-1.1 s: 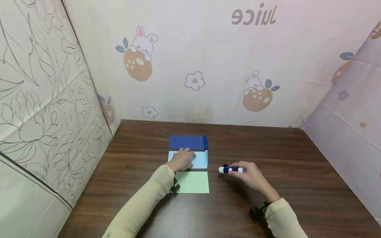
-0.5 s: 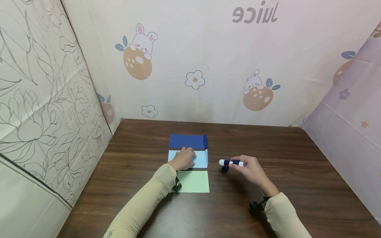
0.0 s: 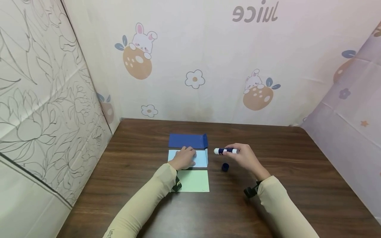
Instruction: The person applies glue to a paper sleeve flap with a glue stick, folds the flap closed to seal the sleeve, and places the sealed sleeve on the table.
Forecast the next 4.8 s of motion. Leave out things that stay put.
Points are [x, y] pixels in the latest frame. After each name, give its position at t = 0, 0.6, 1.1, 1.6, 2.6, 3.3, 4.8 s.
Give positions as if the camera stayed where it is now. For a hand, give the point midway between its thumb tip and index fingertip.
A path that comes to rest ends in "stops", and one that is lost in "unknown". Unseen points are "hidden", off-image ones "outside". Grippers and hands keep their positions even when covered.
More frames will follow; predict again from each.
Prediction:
blue and white glue stick: [227, 151] [217, 147] [210, 149] [206, 149] [207, 154] [205, 149] [210, 152]
right hand: [230, 152] [221, 148] [214, 151] [211, 151] [211, 156] [209, 151] [212, 156]

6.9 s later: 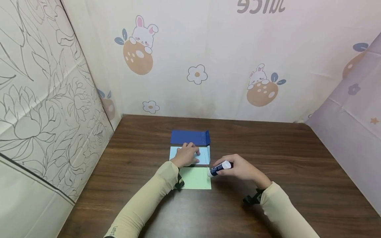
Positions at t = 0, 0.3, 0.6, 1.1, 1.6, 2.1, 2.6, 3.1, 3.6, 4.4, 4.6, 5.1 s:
blue and white glue stick: [220, 168] [225, 172] [227, 169] [226, 167] [225, 161] [227, 157] [233, 151] [237, 140] [234, 136] [231, 142] stops
right hand: [222, 170] [229, 173] [233, 170] [234, 166] [235, 162] [236, 158] [245, 152] [250, 142] [248, 138] [243, 143] stops

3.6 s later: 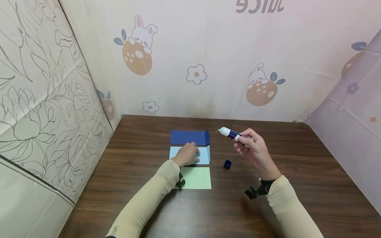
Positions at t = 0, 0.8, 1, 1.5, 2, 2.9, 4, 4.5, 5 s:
blue and white glue stick: [233, 136] [231, 141] [231, 141] [232, 140] [233, 139] [233, 140] stops
left hand: [205, 159] [205, 158] [206, 157] [210, 153] [216, 151] [214, 153] [209, 160] [211, 155] [211, 159]
right hand: [247, 137] [242, 143] stops

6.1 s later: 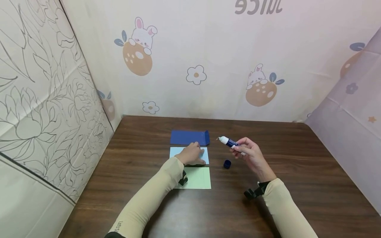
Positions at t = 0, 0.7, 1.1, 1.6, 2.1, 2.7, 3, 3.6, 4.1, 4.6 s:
blue and white glue stick: [231, 144] [231, 144] [231, 142] [231, 140] [230, 139] [227, 138] [226, 138] [216, 130] [212, 129] [210, 135]
left hand: [210, 158] [210, 155] [208, 160] [208, 152] [201, 142] [200, 139] stops
right hand: [243, 146] [243, 145] [244, 144] [243, 140] [242, 139] [239, 139] [237, 137] [224, 128] [217, 128] [214, 135]

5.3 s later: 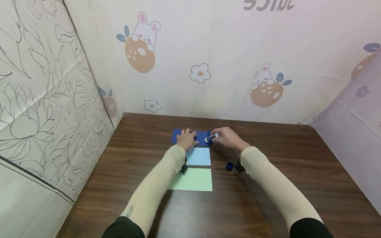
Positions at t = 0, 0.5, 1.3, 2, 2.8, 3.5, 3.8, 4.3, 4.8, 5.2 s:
blue and white glue stick: [213, 138] [208, 134] [212, 138] [209, 131] [211, 140] [220, 138] [221, 138] [220, 137] [224, 135] [227, 134]
right hand: [218, 138] [214, 134] [219, 138] [213, 131] [214, 140] [226, 136] [226, 137] [225, 136] [230, 134] [234, 132]

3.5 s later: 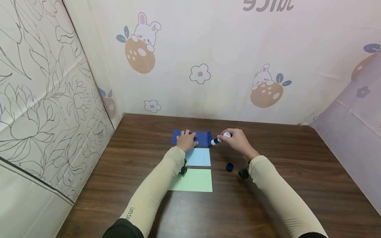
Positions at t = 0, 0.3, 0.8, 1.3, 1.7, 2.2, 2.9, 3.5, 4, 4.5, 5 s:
blue and white glue stick: [220, 138] [221, 139] [220, 137] [224, 136] [227, 135] [231, 131] [230, 132] [230, 131] [231, 132] stops
left hand: [204, 140] [204, 140] [204, 140] [204, 141] [205, 140] [208, 142] [212, 137] [214, 139] [219, 139] [216, 141] [214, 142]
right hand: [225, 137] [226, 138] [225, 136] [230, 134] [234, 132] [239, 129] [238, 129] [238, 128] [239, 129] stops

